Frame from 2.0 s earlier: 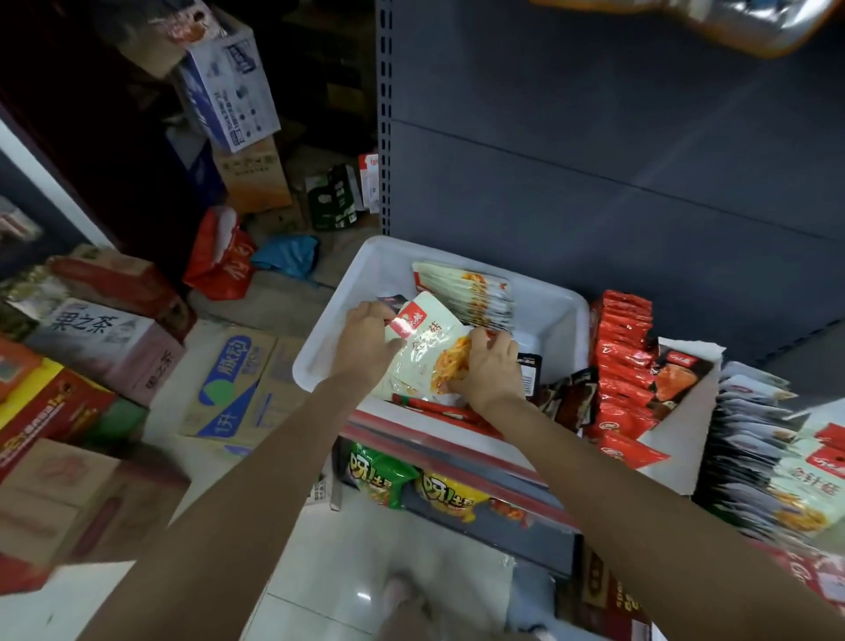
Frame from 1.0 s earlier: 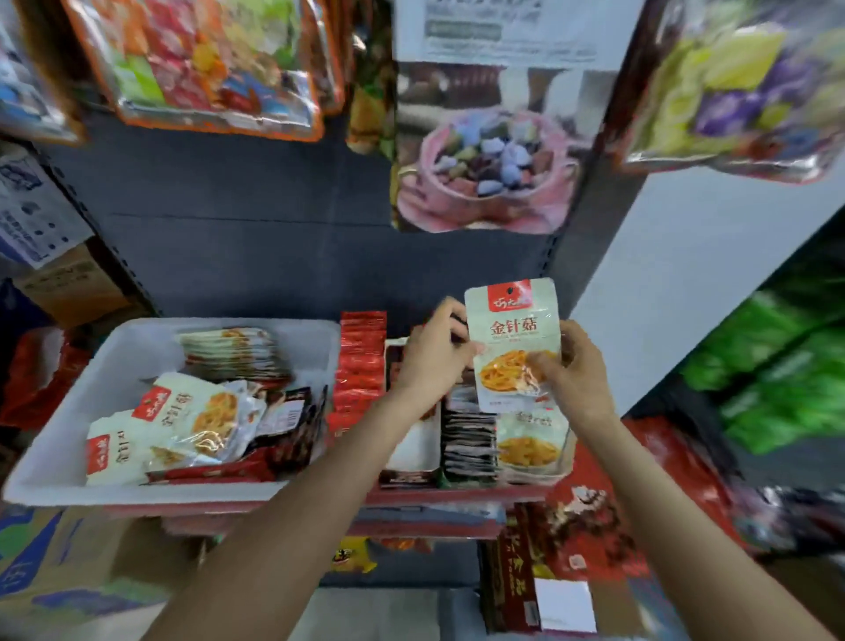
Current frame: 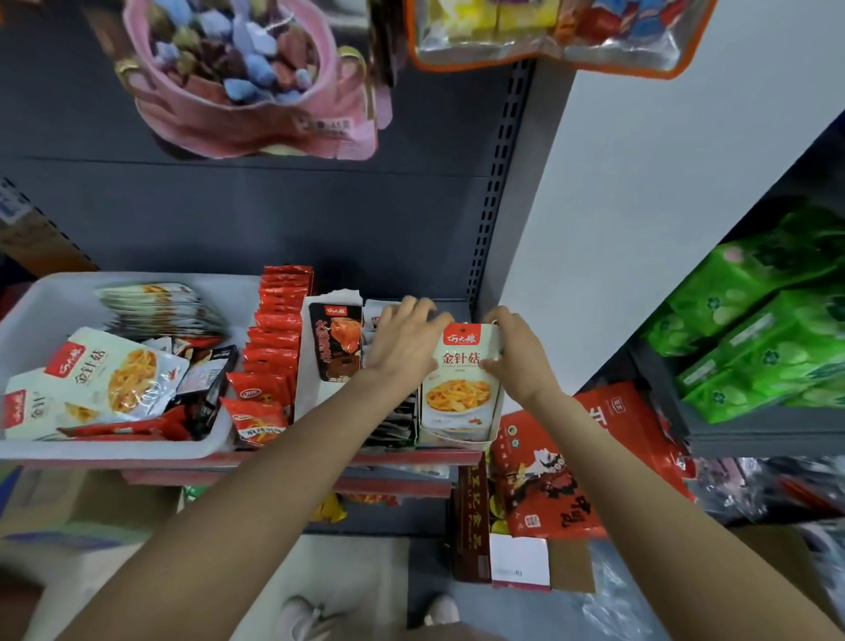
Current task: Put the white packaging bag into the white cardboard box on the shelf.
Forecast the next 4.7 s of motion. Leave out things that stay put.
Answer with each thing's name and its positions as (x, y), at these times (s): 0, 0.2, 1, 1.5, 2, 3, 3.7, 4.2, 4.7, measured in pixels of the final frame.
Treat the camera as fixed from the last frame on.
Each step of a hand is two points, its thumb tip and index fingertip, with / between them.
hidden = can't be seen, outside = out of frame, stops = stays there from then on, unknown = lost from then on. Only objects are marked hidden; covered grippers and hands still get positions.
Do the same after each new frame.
white enoki mushroom snack pouch: (461, 377) (456, 394) (453, 396) (453, 396) (453, 396) (453, 396) hidden hidden hidden
white enoki mushroom snack pouch: (115, 374) (115, 374) (135, 371) (129, 368) (225, 315) (463, 373) (459, 393) stops
white enoki mushroom snack pouch: (40, 408) (40, 408) (40, 408) (40, 408) (40, 408) (40, 408) (40, 408) (40, 408) (89, 381)
left hand: (435, 357)/(450, 306) (440, 356)/(454, 306) (70, 367)/(30, 339) (37, 349)/(40, 344) (137, 299)/(134, 299) (437, 334)/(435, 327) (370, 325)/(371, 299) (93, 366)/(75, 358) (88, 386)/(34, 377)
right hand: (483, 361)/(484, 327) (474, 367)/(478, 322) (116, 386)/(132, 339) (110, 355)/(120, 346) (209, 307)/(200, 298) (485, 347)/(490, 304) (400, 336)/(393, 303) (118, 384)/(131, 331) (117, 391)/(138, 351)

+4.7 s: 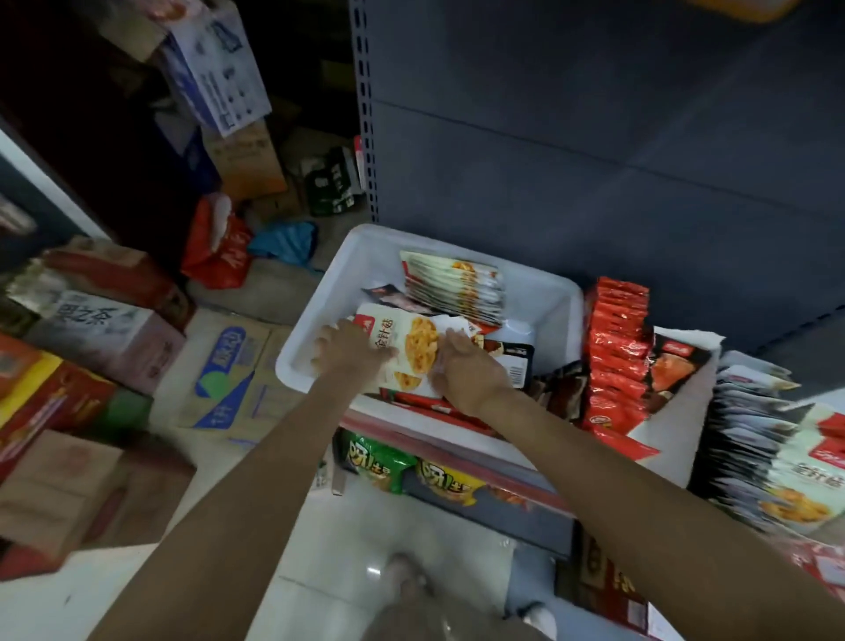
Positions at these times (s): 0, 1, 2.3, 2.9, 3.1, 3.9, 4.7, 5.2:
white enoki mushroom snack pouch: (403, 346) (438, 329) outside (820, 486) (812, 489) stops
white enoki mushroom snack pouch: hidden hidden (467, 381) (467, 381) (467, 381) (414, 354) (565, 321) outside
left hand: (396, 349)/(340, 323) (414, 305)/(416, 300) outside outside (784, 395)/(781, 384) (392, 364)/(355, 337) (525, 304)/(514, 292) outside
right hand: (433, 366)/(443, 327) (452, 352)/(468, 303) outside outside (806, 416)/(789, 394) (424, 382)/(442, 335) (589, 329)/(584, 313) outside

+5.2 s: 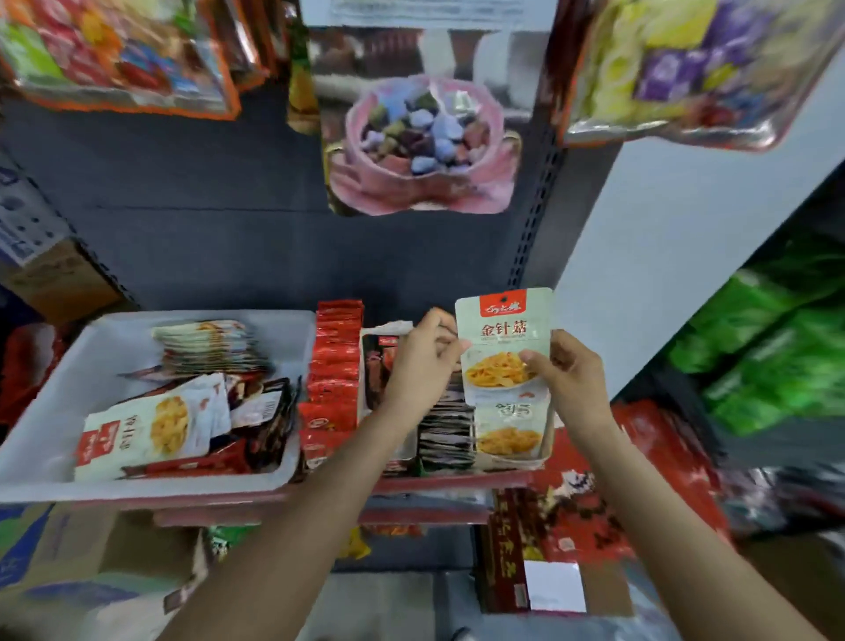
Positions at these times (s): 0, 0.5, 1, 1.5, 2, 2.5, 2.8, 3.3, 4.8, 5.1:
white enoki mushroom snack pouch: (504, 346) (521, 411) (511, 415) (514, 417) (514, 417) (514, 417) (514, 417) (514, 417) hidden hidden
white enoki mushroom snack pouch: (148, 431) (148, 431) (148, 431) (148, 431) (186, 423) (204, 384) (282, 338) (538, 317) (516, 413) (516, 413)
left hand: (463, 340)/(457, 337) (498, 384)/(498, 354) (477, 366)/(478, 353) (188, 401)/(181, 404) (144, 432)/(104, 423) (140, 361)/(142, 356) (243, 336)/(223, 324) (487, 373)/(487, 353) (450, 362)/(449, 349) (241, 377)/(239, 370)
right hand: (524, 353)/(522, 346) (556, 378)/(556, 369) (512, 369)/(507, 357) (241, 396)/(243, 361) (185, 434)/(197, 394) (203, 374)/(209, 354) (294, 331)/(284, 327) (560, 322)/(558, 317) (484, 364)/(478, 352) (289, 383)/(293, 359)

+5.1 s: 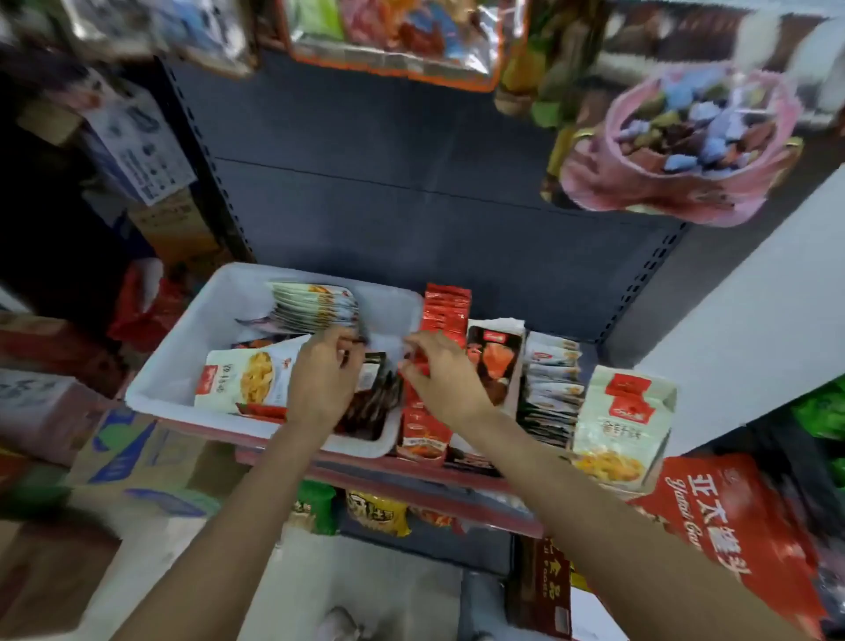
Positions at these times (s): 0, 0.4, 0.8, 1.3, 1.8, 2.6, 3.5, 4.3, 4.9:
white enoki mushroom snack pouch: (246, 378) (246, 378) (261, 374) (267, 354) (453, 335) (622, 436) (610, 446) stops
white enoki mushroom snack pouch: hidden hidden hidden hidden (236, 379) (236, 379) (236, 379) (291, 371) (382, 315)
left hand: (356, 344)/(353, 336) (235, 376)/(203, 354) (249, 376)/(206, 362) (227, 335)/(225, 334) (431, 322)/(414, 299) (616, 406)/(632, 370) (292, 363)/(274, 353) (263, 371)/(233, 360) (353, 306)/(337, 295)
right hand: (401, 358)/(404, 335) (256, 385)/(252, 352) (269, 377)/(275, 353) (281, 351)/(286, 340) (477, 335)/(473, 329) (656, 426)/(663, 405) (330, 368)/(334, 336) (296, 376)/(303, 358) (402, 310)/(399, 309)

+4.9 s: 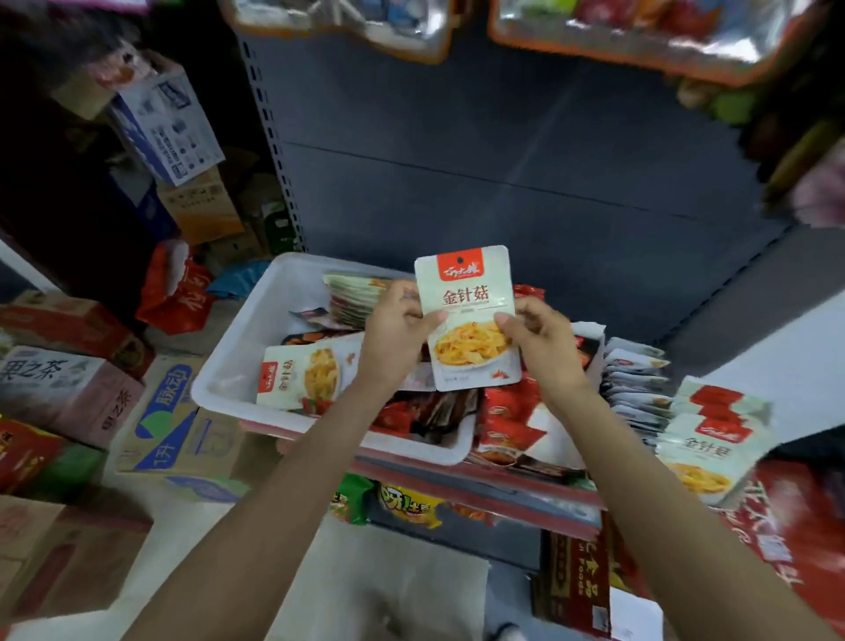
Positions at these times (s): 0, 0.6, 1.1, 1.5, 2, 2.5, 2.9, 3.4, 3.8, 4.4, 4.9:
white enoki mushroom snack pouch: (467, 317) (729, 410) (712, 456) (698, 461) (698, 461) (698, 461) (698, 461) (698, 461) (698, 461) hidden hidden
white enoki mushroom snack pouch: (305, 375) (305, 375) (305, 375) (305, 375) (305, 375) (339, 360) (354, 350) (470, 320) (712, 375) (711, 447) (698, 459)
left hand: (444, 309)/(427, 296) (732, 402)/(731, 371) (718, 426)/(736, 406) (684, 393)/(687, 375) (329, 366)/(322, 362) (307, 370)/(282, 370) (311, 334)/(306, 332) (445, 292)/(429, 285) (710, 358)/(694, 353) (727, 430)/(725, 401) (722, 424)/(726, 401)
right hand: (497, 315)/(494, 314) (780, 429)/(800, 432) (778, 431)/(790, 432) (711, 414)/(708, 394) (386, 372)/(382, 346) (352, 384)/(358, 357) (367, 358)/(375, 325) (484, 320)/(481, 303) (762, 393)/(768, 379) (796, 443)/(783, 431) (750, 441)/(744, 419)

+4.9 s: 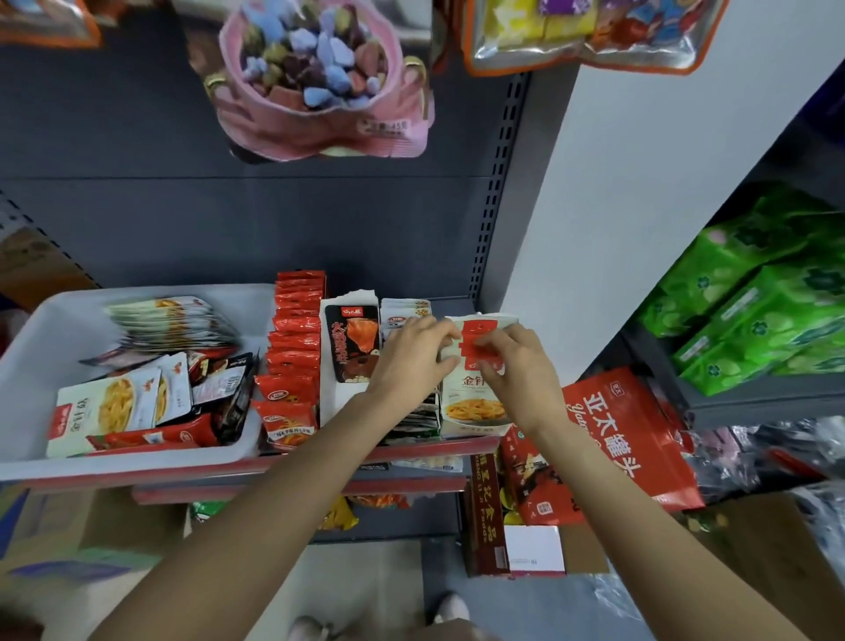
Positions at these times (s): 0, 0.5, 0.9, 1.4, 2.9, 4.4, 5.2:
white enoki mushroom snack pouch: (102, 410) (102, 410) (102, 410) (153, 394) (488, 358) (448, 389) (448, 389)
white enoki mushroom snack pouch: hidden hidden hidden hidden (100, 409) (100, 409) (143, 392)
left hand: (457, 350)/(460, 330) (146, 364)/(143, 360) (71, 414)/(55, 409) (126, 402)/(105, 402) (465, 356)/(457, 336) (81, 404)/(48, 408) (122, 399)/(99, 400)
right hand: (480, 359)/(476, 341) (200, 365)/(198, 334) (112, 415)/(105, 383) (171, 398)/(174, 371) (523, 347)/(524, 341) (120, 406)/(117, 377) (172, 395)/(190, 397)

